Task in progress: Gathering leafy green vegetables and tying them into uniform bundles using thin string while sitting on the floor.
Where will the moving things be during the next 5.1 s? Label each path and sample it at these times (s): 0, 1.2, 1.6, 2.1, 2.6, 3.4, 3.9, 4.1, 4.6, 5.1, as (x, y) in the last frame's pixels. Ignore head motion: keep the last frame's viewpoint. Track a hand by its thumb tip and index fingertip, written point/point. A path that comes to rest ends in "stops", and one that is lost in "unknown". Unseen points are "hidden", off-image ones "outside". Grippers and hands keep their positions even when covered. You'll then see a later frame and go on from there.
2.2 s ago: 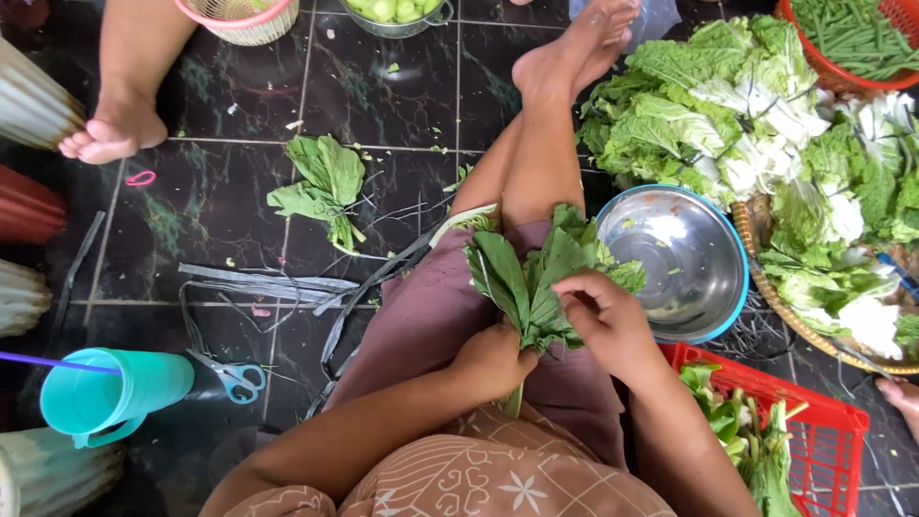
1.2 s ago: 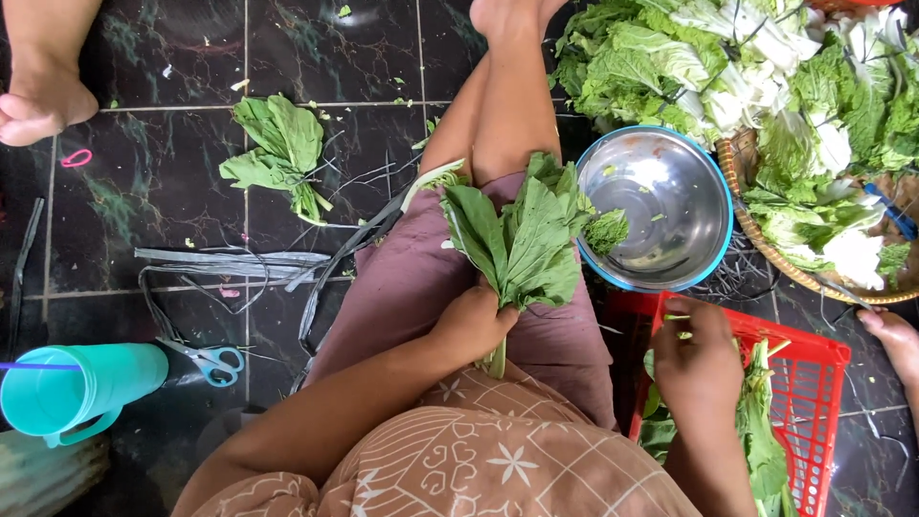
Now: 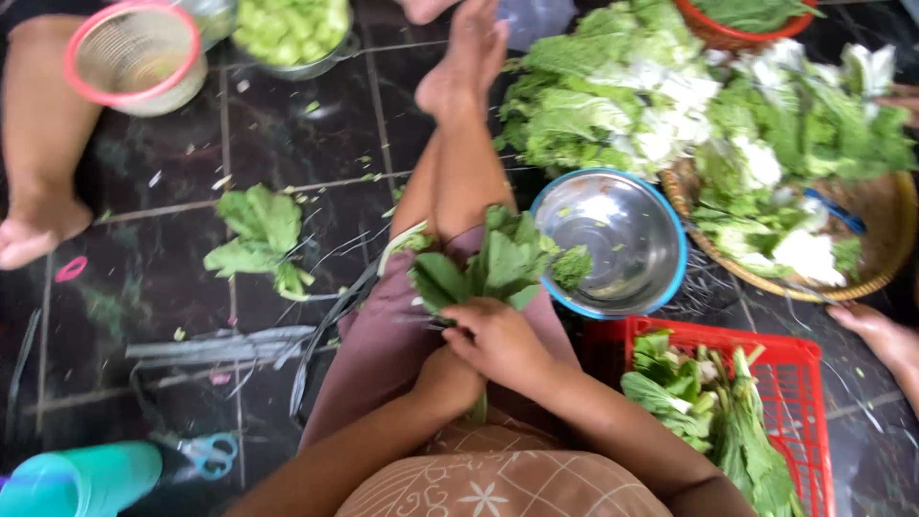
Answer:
bunch of dark leafy greens: (485, 276) (490, 285) (494, 281) (503, 274) (496, 280) (498, 282) (498, 280) (497, 279) (503, 286) (500, 288)
thin grey string: (434, 323) (488, 315) (509, 322) (517, 324) (505, 330) (510, 334) (495, 324) (508, 328) (515, 337) (507, 338)
left hand: (487, 352)/(485, 356) (476, 323)/(474, 319) (498, 339)/(503, 337) (517, 333)/(517, 326) (502, 323)/(505, 327) (507, 338)/(504, 339) (494, 326)/(499, 326) (502, 328)/(508, 327) (502, 328)/(502, 331) (499, 332)/(497, 336)
right hand: (446, 330)/(441, 312) (499, 314)/(496, 304) (511, 322)/(506, 313) (513, 318)/(509, 314) (514, 334)/(509, 332) (515, 337)/(516, 335) (504, 342)/(500, 341) (515, 330)/(514, 316) (533, 340)/(534, 345) (536, 350)/(532, 351)

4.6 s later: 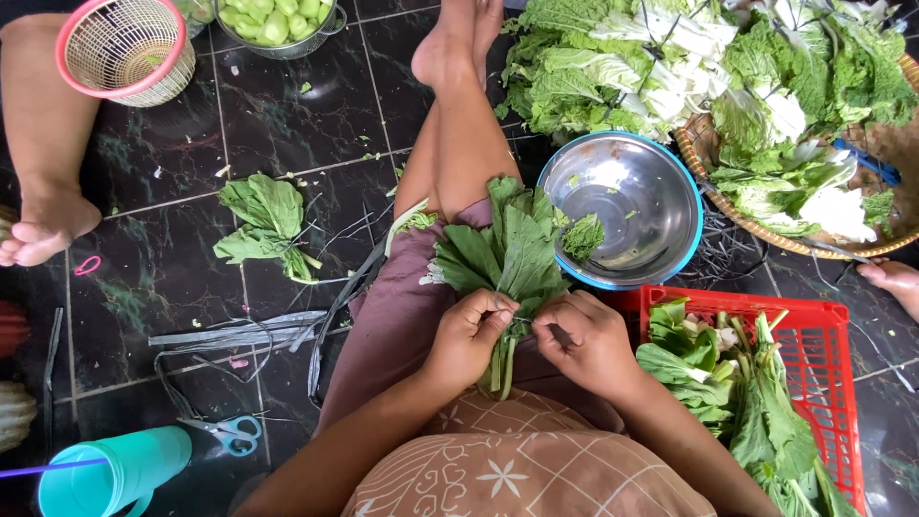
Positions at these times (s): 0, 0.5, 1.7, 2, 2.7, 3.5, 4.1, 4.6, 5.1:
bunch of dark leafy greens: (505, 266) (502, 268) (495, 266) (495, 265) (492, 264) (490, 270) (489, 269) (499, 268) (439, 218)
thin grey string: (520, 317) (512, 319) (507, 307) (503, 312) (498, 314) (505, 315) (504, 318) (512, 317) hidden
left hand: (508, 308)/(507, 312) (505, 312)/(503, 316) (510, 316)/(507, 318) (505, 305)/(508, 313) (493, 325)/(484, 282) (494, 318)/(499, 315) (499, 319)/(497, 322) (492, 325)/(486, 316) (425, 272)/(414, 255)
right hand: (538, 320)/(539, 325) (542, 330)/(538, 332) (516, 300)/(507, 288) (506, 318)/(509, 308) (499, 312)/(507, 312) (516, 310)/(512, 314) (507, 316)/(506, 316) (535, 308)/(534, 302) (592, 291)/(588, 277)

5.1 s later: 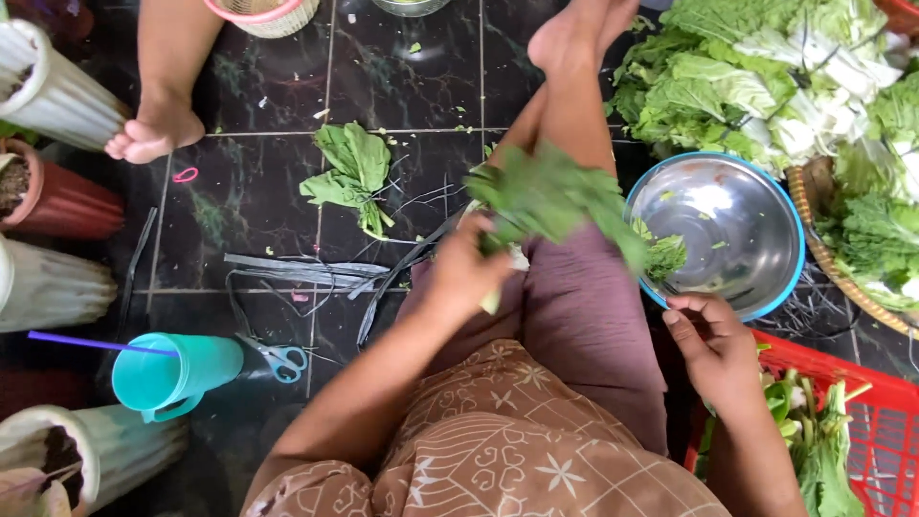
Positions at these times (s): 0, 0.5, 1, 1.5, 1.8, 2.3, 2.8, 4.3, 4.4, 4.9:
bunch of dark leafy greens: (543, 204) (368, 174) stops
left hand: (507, 254)/(499, 235) (428, 240)/(400, 228) (435, 229)/(435, 217) (516, 280)/(518, 257) stops
right hand: (672, 315)/(671, 300) (655, 332)/(661, 315) (810, 385)/(809, 382) (792, 419)/(840, 443) (827, 443)/(825, 446) (839, 473)/(848, 482) (802, 458)/(837, 464) outside outside outside

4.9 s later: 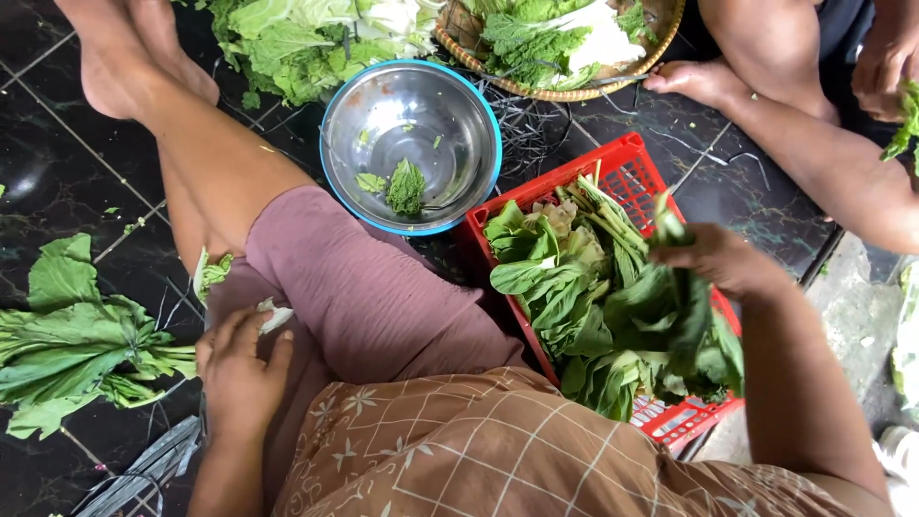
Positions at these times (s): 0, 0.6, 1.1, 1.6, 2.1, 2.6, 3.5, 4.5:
bunch of long-stemmed leafy greens: (682, 309) (322, 279) (316, 304) (331, 297) (300, 311) (293, 300) (240, 222) (317, 280)
left hand: (285, 336)/(271, 313) (321, 336)/(358, 314) (337, 309)/(343, 341) (365, 335)/(362, 340) (379, 350)/(375, 316) (353, 346)/(361, 340) (333, 305)/(305, 252) (353, 334)/(329, 327)
right hand: (651, 260)/(653, 258) (350, 386)/(327, 395) (412, 343)/(345, 324) (370, 347)/(376, 321) (342, 349)/(330, 330) (380, 173)/(382, 157) (388, 187)/(377, 159) (360, 301)/(351, 292)

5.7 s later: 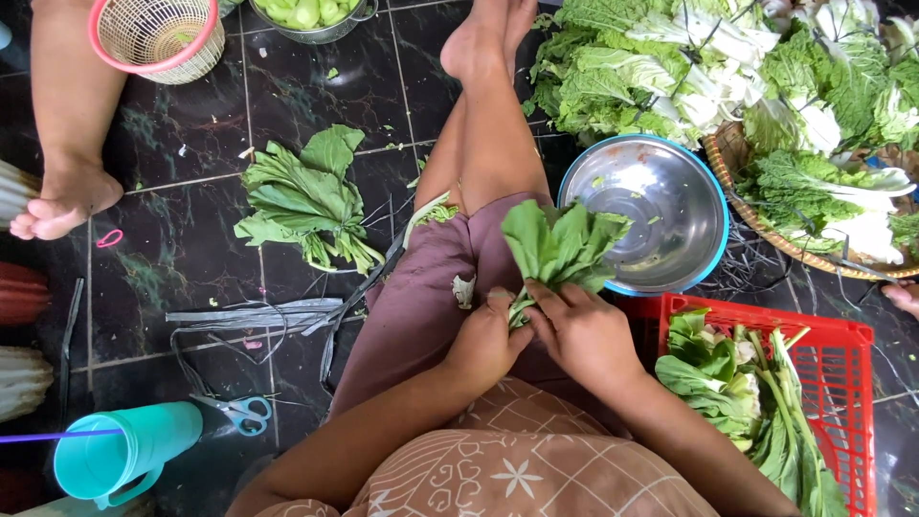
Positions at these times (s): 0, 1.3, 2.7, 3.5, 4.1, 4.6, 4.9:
thin grey string: hidden (522, 297) (544, 307) stops
left hand: (535, 323)/(514, 297) (509, 302)/(511, 301) (538, 297)/(540, 299) (546, 316)/(546, 319) (542, 304)/(540, 307) stops
right hand: (530, 310)/(531, 287) (522, 300)/(519, 273) (550, 313)/(550, 306) (553, 318)/(557, 311) (552, 322)/(548, 319) (548, 324)/(556, 324) (556, 319)/(575, 329)

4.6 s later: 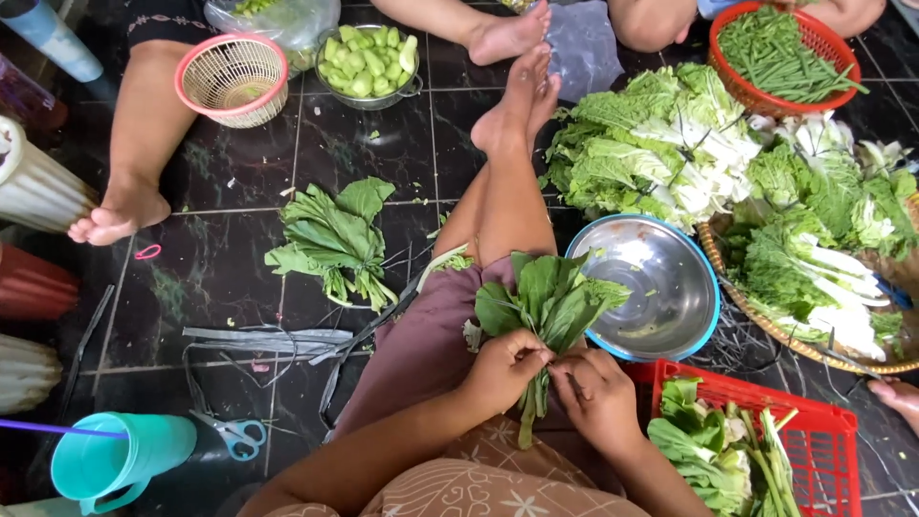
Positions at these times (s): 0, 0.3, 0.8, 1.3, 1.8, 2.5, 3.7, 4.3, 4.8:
left hand: (546, 354)/(546, 357) (547, 351)/(548, 352) (551, 350)/(553, 361) (556, 373)/(553, 362) (556, 358)/(555, 356) (557, 359)/(557, 350) (554, 364)/(559, 361) (547, 363)/(543, 359) (572, 375)/(539, 345)
right hand: (553, 369)/(560, 369) (561, 365)/(577, 377) (580, 368)/(580, 367) (562, 370)/(567, 363) (565, 365)/(567, 354) (562, 378)/(569, 360) (565, 367)/(566, 365) (576, 365)/(567, 363) (592, 368)/(583, 352)

